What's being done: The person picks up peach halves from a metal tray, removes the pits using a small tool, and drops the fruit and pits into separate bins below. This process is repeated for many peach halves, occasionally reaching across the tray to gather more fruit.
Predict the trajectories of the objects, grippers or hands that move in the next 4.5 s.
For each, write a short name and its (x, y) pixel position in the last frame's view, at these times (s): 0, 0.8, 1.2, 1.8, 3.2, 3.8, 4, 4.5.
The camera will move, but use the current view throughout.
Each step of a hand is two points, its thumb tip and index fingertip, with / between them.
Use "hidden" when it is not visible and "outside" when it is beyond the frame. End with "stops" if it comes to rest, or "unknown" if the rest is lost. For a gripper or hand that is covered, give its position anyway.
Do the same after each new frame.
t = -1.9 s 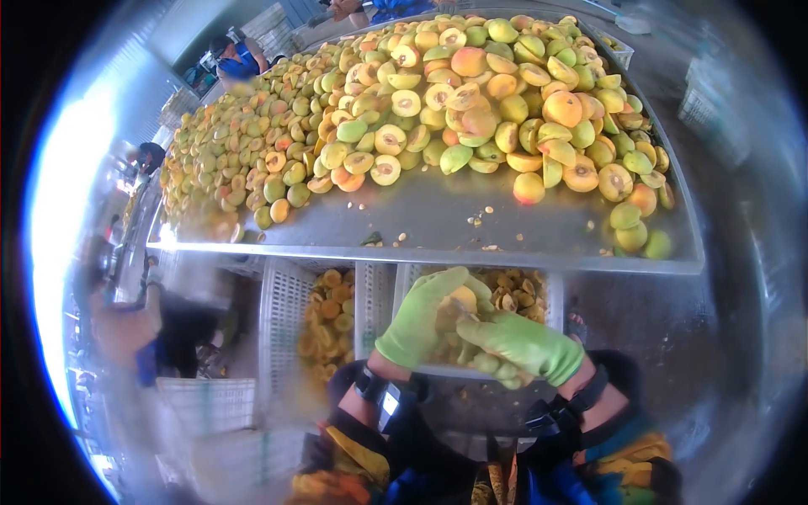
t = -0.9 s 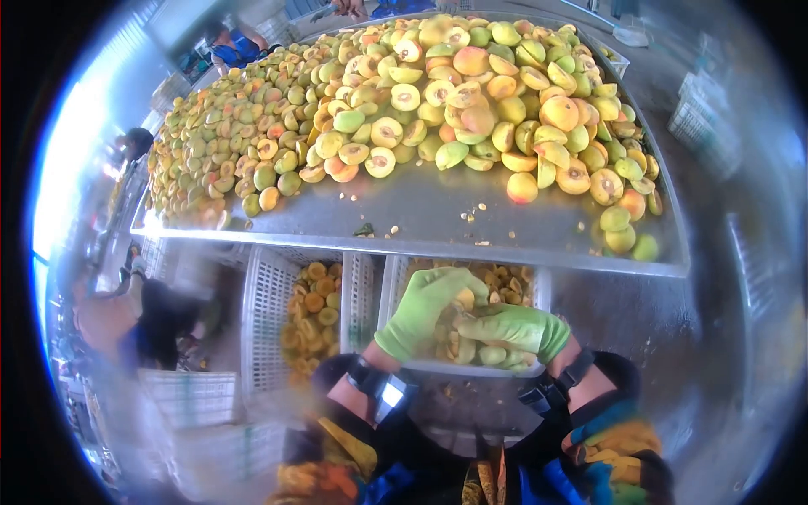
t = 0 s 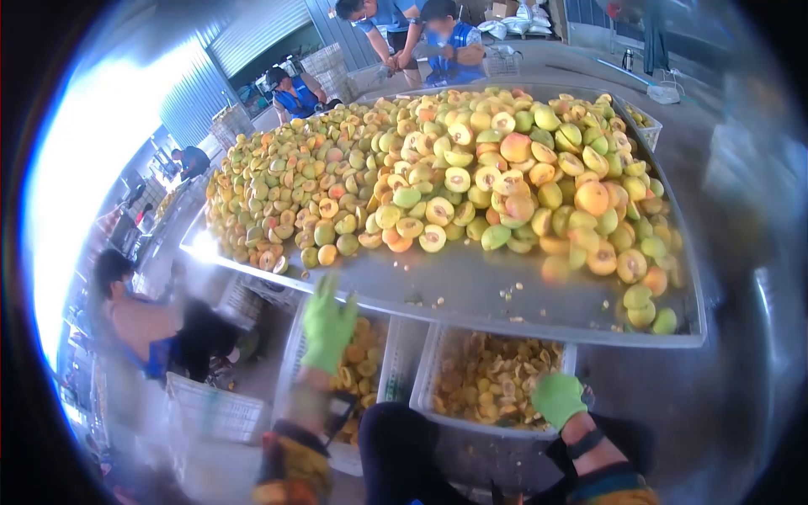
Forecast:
small metal pitting tool: (491, 356) (492, 341) (473, 347) (454, 357) (495, 369) (464, 337) (477, 342) (486, 347)
yellow peach half: (409, 227) (431, 271) (444, 331) (443, 346) hidden hidden hidden hidden
yellow-orange peach half: (391, 236) (391, 236) (391, 236) (391, 236) (378, 238) (453, 318) (462, 332) (475, 333)
left hand: (354, 296)/(329, 270) (428, 268)/(434, 265) (427, 306)/(455, 303) (417, 309)/(459, 321) (386, 239)/(367, 227) (445, 305)/(462, 299) (445, 303)/(476, 306) (470, 296)/(494, 317)
right hand: (531, 388)/(537, 388) (485, 360)/(490, 342) (472, 360)/(481, 355) (446, 376)/(461, 371) (489, 376)/(497, 372) (454, 363)/(461, 353) (471, 362)/(470, 351) (483, 353)/(483, 381)

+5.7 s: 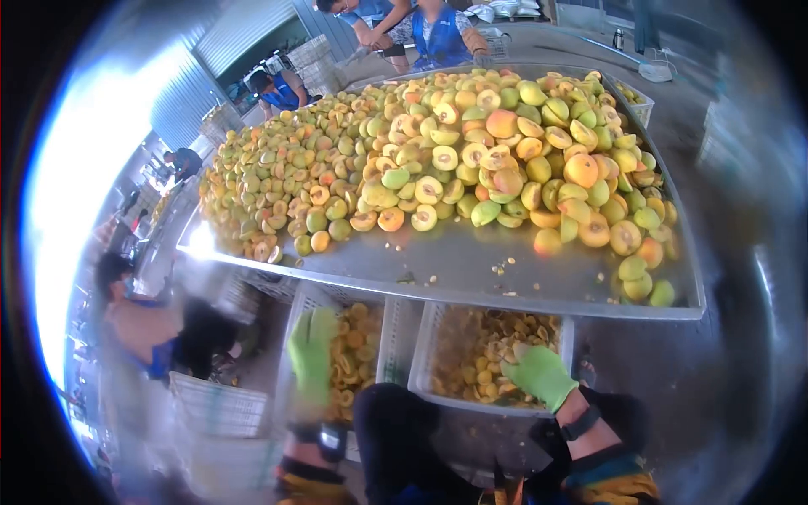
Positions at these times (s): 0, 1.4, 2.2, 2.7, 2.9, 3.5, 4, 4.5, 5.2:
small metal pitting tool: (515, 352) (468, 327) (449, 328) (465, 344) (457, 331) (459, 339) (468, 335) (483, 351) (524, 370)
orange peach half: (391, 218) (459, 312) (441, 309) (455, 321) (447, 318) (457, 321) (475, 320) (491, 338) hidden
left hand: (324, 322)/(329, 321) (423, 293)/(465, 287) (422, 298)/(435, 291) (440, 298)/(457, 303) (431, 296)/(452, 301) (441, 298)/(458, 301) (463, 294)/(478, 294) (485, 314)/(501, 323) (366, 280)/(338, 251)
right hand: (502, 367)/(509, 358) (467, 344)/(475, 342) (444, 345)/(443, 348) (457, 363)/(451, 351) (449, 360)/(453, 357) (453, 365)/(449, 352) (466, 345)/(460, 362) (478, 357)/(480, 387) (518, 378)/(520, 369)

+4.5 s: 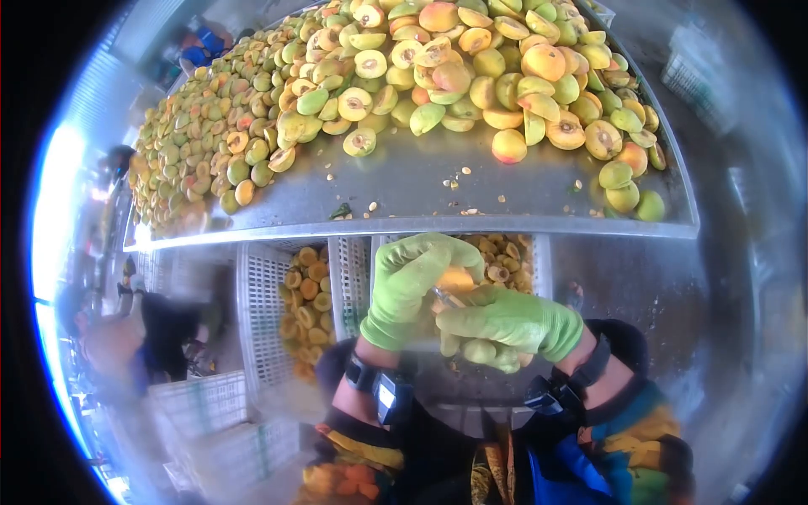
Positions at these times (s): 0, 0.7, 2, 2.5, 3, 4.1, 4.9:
small metal pitting tool: (446, 300) (500, 304) (411, 273) (414, 288) (434, 303) hidden (436, 237)
pale yellow-green peach half: (360, 141) (360, 141) (391, 254) (401, 277) (438, 295) (259, 309) hidden
yellow-green peach half: (299, 128) (299, 128) (299, 128) (299, 128) (299, 128) (299, 128) (323, 172)
left hand: (440, 249)/(464, 258) (291, 227)/(255, 200) (367, 235)/(397, 219) (376, 235)/(429, 246) (448, 272)/(464, 285) (260, 297)/(256, 279) (330, 184)/(326, 148)
right hand: (441, 311)/(451, 348) (495, 314)/(495, 303) (405, 293)/(403, 295) (413, 294)/(435, 344) (437, 311)/(453, 354) (469, 319)/(483, 307) (430, 263)/(427, 246)

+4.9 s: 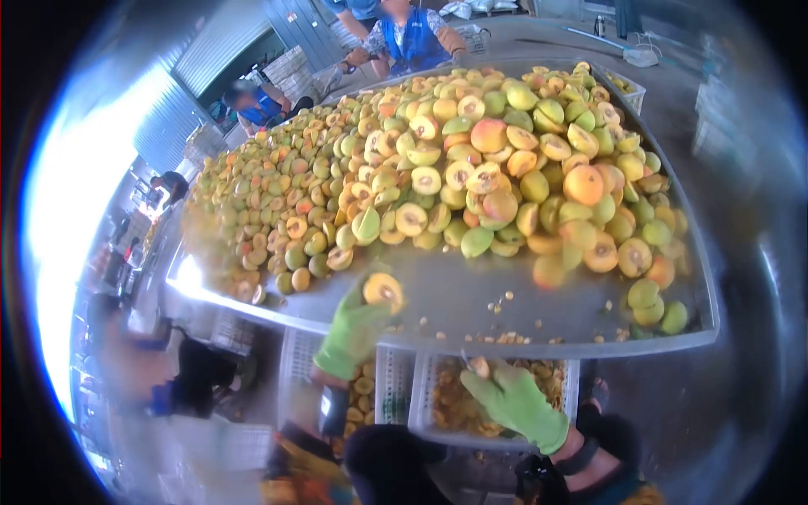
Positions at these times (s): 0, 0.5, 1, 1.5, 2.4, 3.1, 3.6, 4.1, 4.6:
small metal pitting tool: (477, 366) (452, 389) (456, 376) (467, 386) hidden hidden hidden (497, 381) (444, 381)
yellow-green peach half: (383, 293) (431, 372) (440, 364) (463, 374) hidden hidden hidden hidden hidden
pale green peach half: (366, 225) (366, 225) (366, 225) (366, 225) (366, 225) (366, 225) (442, 299) (479, 388) (430, 379)
left hand: (389, 308)/(386, 270) (403, 358)/(428, 333) (413, 360)/(439, 332) (440, 351)/(462, 346) (492, 381)/(503, 384) (386, 260)/(372, 278) (448, 292)/(444, 275) (471, 377)/(487, 348) (406, 350)/(440, 343)
right hand: (470, 387)/(469, 374) (456, 403)/(458, 410) (455, 388)/(447, 418) (463, 397)/(454, 420) (490, 422)/(491, 455) (523, 418)/(526, 406) (506, 404)/(512, 391) (486, 397)/(503, 392) (439, 401)/(459, 401)

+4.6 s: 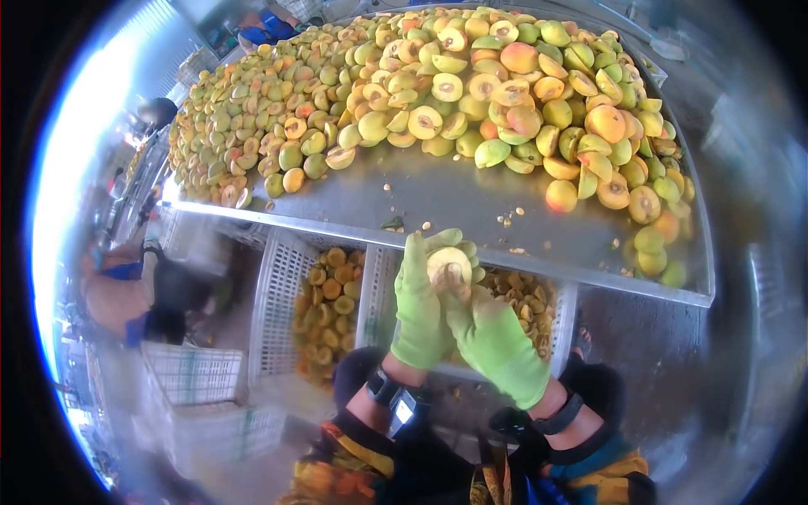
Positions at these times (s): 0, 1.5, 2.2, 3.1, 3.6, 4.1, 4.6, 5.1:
small metal pitting tool: (456, 283) hidden (459, 280) (452, 279) (482, 298) (507, 289) (526, 329) (503, 307)
yellow-orange peach half: (340, 158) (340, 158) (365, 174) (447, 260) (491, 287) (502, 265) (348, 280) hidden
yellow peach half: (348, 136) (348, 136) (348, 136) (348, 136) (348, 136) (348, 136) (348, 136) (316, 165)
left hand: (422, 236)/(456, 236) (276, 283)/(266, 271) (369, 171)/(361, 160) (422, 235)/(444, 233) (498, 268)/(505, 278) (491, 231)/(511, 242) (333, 266)/(347, 253) (320, 171)/(295, 156)
right hand: (448, 304)/(469, 309) (501, 351)/(505, 342) (457, 300)/(462, 293) (450, 298)/(452, 293) (478, 305)/(482, 345) (513, 296)/(512, 338) (522, 343)/(530, 334) (501, 339)/(512, 329)

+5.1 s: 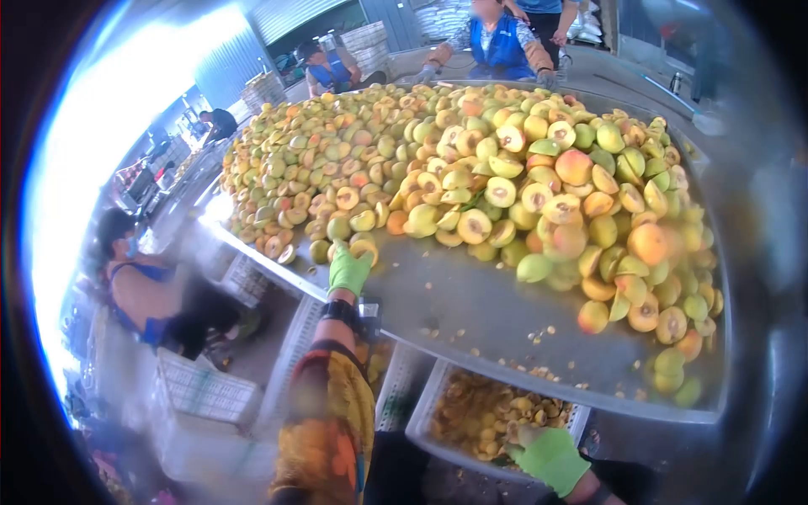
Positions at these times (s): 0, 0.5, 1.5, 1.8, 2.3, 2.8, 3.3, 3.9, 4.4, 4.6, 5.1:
small metal pitting tool: (516, 422) (487, 398) (534, 423) (547, 434) (561, 445) (594, 427) (534, 419) (508, 407) (512, 409) (519, 408) (521, 431)
yellow peach half: (364, 250) (471, 359) (543, 409) hidden hidden hidden hidden hidden hidden hidden hidden
red-blushed orange peach half: (593, 317) (593, 317) (593, 317) (593, 317) (593, 317) (587, 354) (531, 408) (512, 403) (516, 404) (509, 402) (510, 410)
left hand: (367, 254)/(344, 234) (465, 350)/(475, 334) (541, 389)/(551, 395) (531, 398)/(537, 395) (557, 341)/(536, 303) (596, 364)/(595, 340) (519, 388)/(542, 378) (502, 395)/(512, 371) (509, 393)/(521, 379) (495, 386)/(516, 371) (507, 386)/(527, 383)
right hand: (509, 446)/(522, 437) (480, 418)/(491, 415) (527, 434)/(515, 464) (541, 455)/(529, 482) (556, 453)/(561, 453) (587, 442)/(591, 440) (528, 439)/(534, 440) (494, 429)/(504, 421) (503, 435)/(505, 432) (520, 428)/(523, 424) (524, 438)/(502, 458)

